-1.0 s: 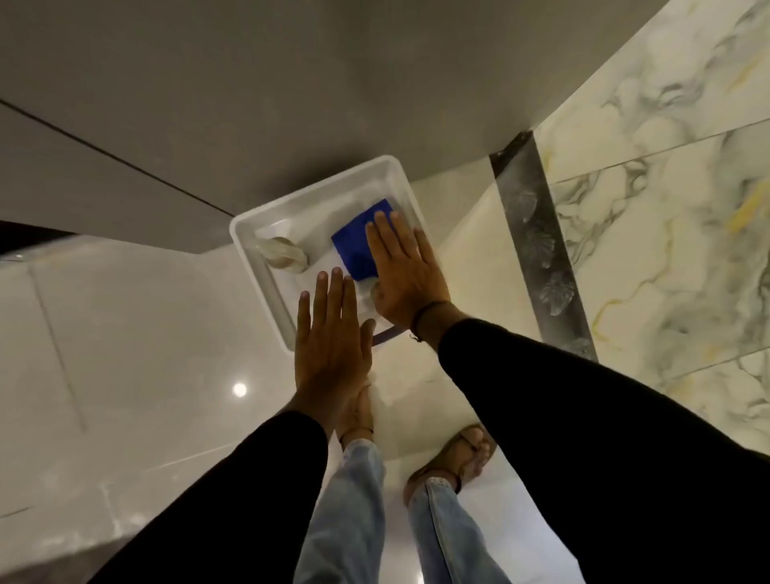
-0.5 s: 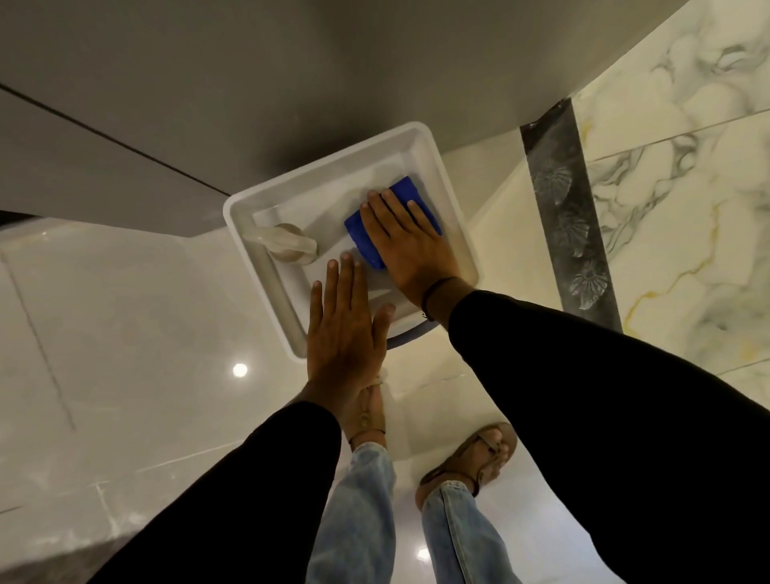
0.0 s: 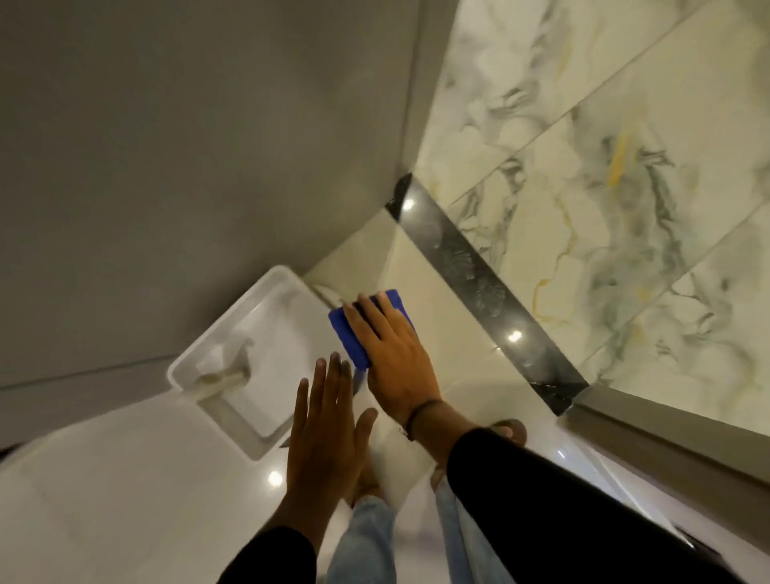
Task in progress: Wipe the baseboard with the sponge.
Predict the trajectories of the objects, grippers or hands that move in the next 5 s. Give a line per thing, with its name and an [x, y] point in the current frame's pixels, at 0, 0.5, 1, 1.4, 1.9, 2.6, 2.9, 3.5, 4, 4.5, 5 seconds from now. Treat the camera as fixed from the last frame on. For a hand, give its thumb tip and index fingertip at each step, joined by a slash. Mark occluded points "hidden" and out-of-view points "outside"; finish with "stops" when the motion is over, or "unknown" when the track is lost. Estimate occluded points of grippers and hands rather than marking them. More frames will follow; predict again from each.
blue sponge: [369, 328] [546, 378] [559, 380] [556, 377] [542, 386] [533, 359] [506, 309] [489, 285] [483, 273] [475, 273] [457, 258]
left hand: [375, 406]/[344, 363] [491, 375]/[474, 336] [456, 345]/[449, 318] [447, 343]/[447, 316] [446, 344]/[448, 316] [446, 341]/[446, 315] [444, 331]/[439, 306] [413, 283]/[400, 262] [410, 276]/[396, 255] stops
right hand: [364, 353]/[351, 303] [542, 397]/[550, 356] [548, 390]/[563, 367] [536, 379]/[559, 364] [523, 386]/[547, 370] [514, 362]/[534, 344] [480, 311]/[504, 295] [465, 294]/[482, 271] [463, 281]/[478, 258] [457, 282]/[460, 256] [452, 272]/[446, 249]

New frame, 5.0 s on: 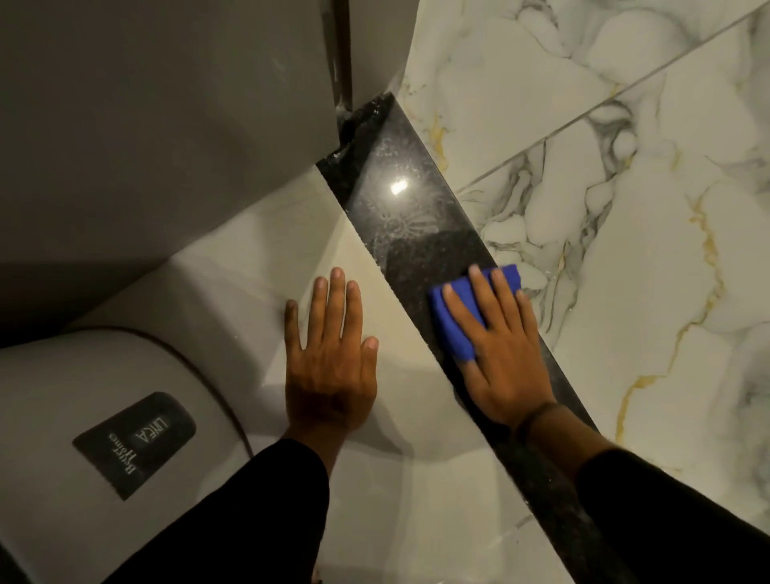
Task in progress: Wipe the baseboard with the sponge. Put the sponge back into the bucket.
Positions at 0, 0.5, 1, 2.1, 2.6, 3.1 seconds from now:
blue sponge: [478, 309] [444, 276] [416, 288] [669, 569] hidden outside
left hand: [362, 334]/[340, 282] [365, 335]/[342, 285] [361, 334]/[339, 285] outside/[361, 573] unknown
right hand: [459, 339]/[455, 283] [432, 303]/[415, 248] [407, 325]/[388, 270] outside/[617, 457] unknown

